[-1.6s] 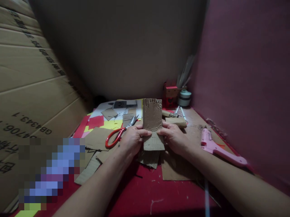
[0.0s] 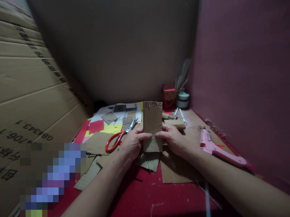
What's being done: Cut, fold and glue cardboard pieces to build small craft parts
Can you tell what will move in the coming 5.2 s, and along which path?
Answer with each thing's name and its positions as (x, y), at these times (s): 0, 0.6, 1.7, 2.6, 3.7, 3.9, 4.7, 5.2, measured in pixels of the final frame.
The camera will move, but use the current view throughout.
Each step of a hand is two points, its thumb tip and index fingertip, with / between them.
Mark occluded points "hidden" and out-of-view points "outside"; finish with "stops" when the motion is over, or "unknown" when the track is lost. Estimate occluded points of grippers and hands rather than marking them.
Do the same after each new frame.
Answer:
rectangular brown cardboard strip: (153, 127) (154, 131) (151, 119) (152, 120) (154, 122) (154, 123) (156, 128) (156, 128)
left hand: (153, 137)/(155, 127) (154, 139)/(156, 130) (148, 126)/(149, 126) (152, 129)/(143, 124) (156, 133)/(155, 137) (157, 132)/(157, 136) (159, 136)/(159, 134) (154, 129)/(155, 138)
right hand: (157, 137)/(151, 131) (158, 139)/(152, 126) (160, 132)/(152, 127) (154, 131)/(150, 129) (155, 130)/(154, 132) (154, 130)/(154, 134) (158, 127)/(156, 128) (156, 130)/(154, 129)

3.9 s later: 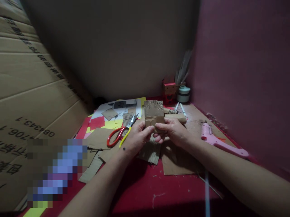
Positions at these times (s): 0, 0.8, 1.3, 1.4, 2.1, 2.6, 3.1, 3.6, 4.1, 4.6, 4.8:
rectangular brown cardboard strip: (154, 117) (157, 122) (156, 122) (157, 121) (153, 117) (148, 116) (149, 112) (151, 121) (152, 126) stops
left hand: (157, 127)/(157, 131) (159, 130)/(160, 128) (155, 124)/(155, 132) (156, 125)/(157, 132) (159, 128)/(156, 136) (157, 129)/(152, 135) (153, 126)/(149, 133) (152, 124)/(153, 117) (154, 128)/(154, 121) (154, 128)/(152, 122) (153, 126)/(152, 119)
right hand: (155, 125)/(154, 128) (158, 121)/(157, 122) (156, 124)/(154, 123) (157, 126)/(155, 122) (155, 124)/(156, 127) (156, 124)/(157, 132) (155, 121)/(156, 127) (157, 124)/(153, 124) (156, 125)/(155, 123) (157, 127)/(154, 121) (156, 127)/(152, 120)

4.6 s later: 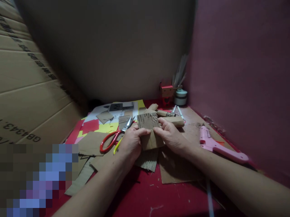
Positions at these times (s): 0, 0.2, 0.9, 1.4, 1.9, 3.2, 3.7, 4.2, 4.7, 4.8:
left hand: (151, 131)/(149, 125) (151, 130)/(149, 122) (152, 130)/(151, 123) (153, 132)/(153, 126) (147, 127)/(156, 124) (152, 129)/(153, 130) (152, 128)/(151, 131) (149, 128)/(148, 133) (144, 121)/(145, 119) (143, 120)/(146, 117)
right hand: (154, 131)/(151, 124) (153, 130)/(149, 123) (156, 130)/(151, 123) (156, 131)/(157, 126) (156, 128)/(159, 126) (152, 128)/(149, 128) (154, 122)/(147, 131) (152, 126)/(146, 132) (152, 140)/(145, 115) (151, 139)/(145, 116)

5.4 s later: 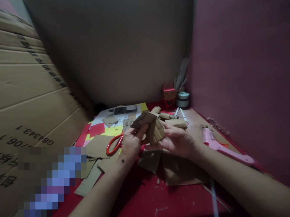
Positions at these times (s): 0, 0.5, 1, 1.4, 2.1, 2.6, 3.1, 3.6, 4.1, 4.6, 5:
rectangular brown cardboard strip: (150, 125) (149, 123) (154, 124) (158, 126) (159, 126) (159, 125) (157, 125) (156, 127) (154, 127) (155, 130) (155, 135)
left hand: (149, 125)/(147, 131) (147, 127)/(146, 129) (158, 134)/(155, 118) (161, 140)/(160, 121) (161, 140)/(160, 121) (160, 140)/(159, 122) (152, 132)/(153, 122) (149, 126)/(150, 129) (151, 128)/(151, 124) (153, 130)/(152, 123) (153, 128)/(150, 126)
right hand: (165, 133)/(151, 119) (166, 123)/(155, 122) (163, 121)/(155, 121) (163, 121)/(154, 120) (164, 120)/(154, 120) (164, 120)/(153, 121) (165, 127)/(156, 113) (158, 130)/(154, 124) (157, 131)/(151, 123) (159, 127)/(153, 124) (159, 126)/(156, 127)

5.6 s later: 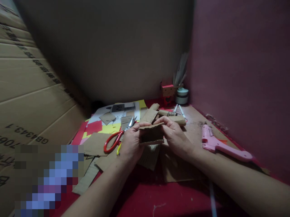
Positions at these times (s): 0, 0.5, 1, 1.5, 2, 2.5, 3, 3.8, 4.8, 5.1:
rectangular brown cardboard strip: (151, 134) (152, 133) (153, 133) (155, 133) (154, 134) (155, 136) (152, 135) (153, 139) (151, 143) (153, 144)
left hand: (153, 129)/(151, 125) (152, 130)/(149, 124) (146, 128)/(146, 124) (150, 122)/(154, 122) (150, 124)/(153, 124) (152, 127)/(154, 129) (148, 124)/(151, 127) (151, 128)/(153, 130) (150, 128)/(152, 130) (154, 131)/(155, 135)
right hand: (159, 127)/(158, 126) (159, 126)/(159, 124) (162, 126)/(160, 124) (161, 124)/(159, 127) (155, 124)/(152, 123) (155, 126)/(154, 127) (157, 119)/(153, 127) (154, 129)/(153, 130) (154, 131)/(153, 136) (157, 128)/(157, 134)

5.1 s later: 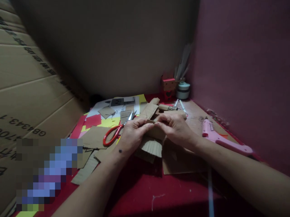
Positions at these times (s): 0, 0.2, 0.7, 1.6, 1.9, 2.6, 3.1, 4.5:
rectangular brown cardboard strip: (153, 137) (151, 135) (152, 126) (148, 125) (150, 126) (150, 124) (152, 120) (150, 120)
left hand: (155, 125)/(155, 129) (149, 120)/(150, 126) (150, 122)/(148, 125) (148, 121)/(147, 119) (147, 119)/(148, 125) (148, 121)/(149, 122) (148, 124)/(154, 122) (152, 122)/(151, 122)
right hand: (157, 122)/(158, 128) (153, 122)/(155, 129) (154, 125)/(152, 123) (158, 125)/(152, 116) (153, 122)/(150, 118) (157, 123)/(150, 115) (153, 122)/(152, 118) (155, 118)/(151, 117)

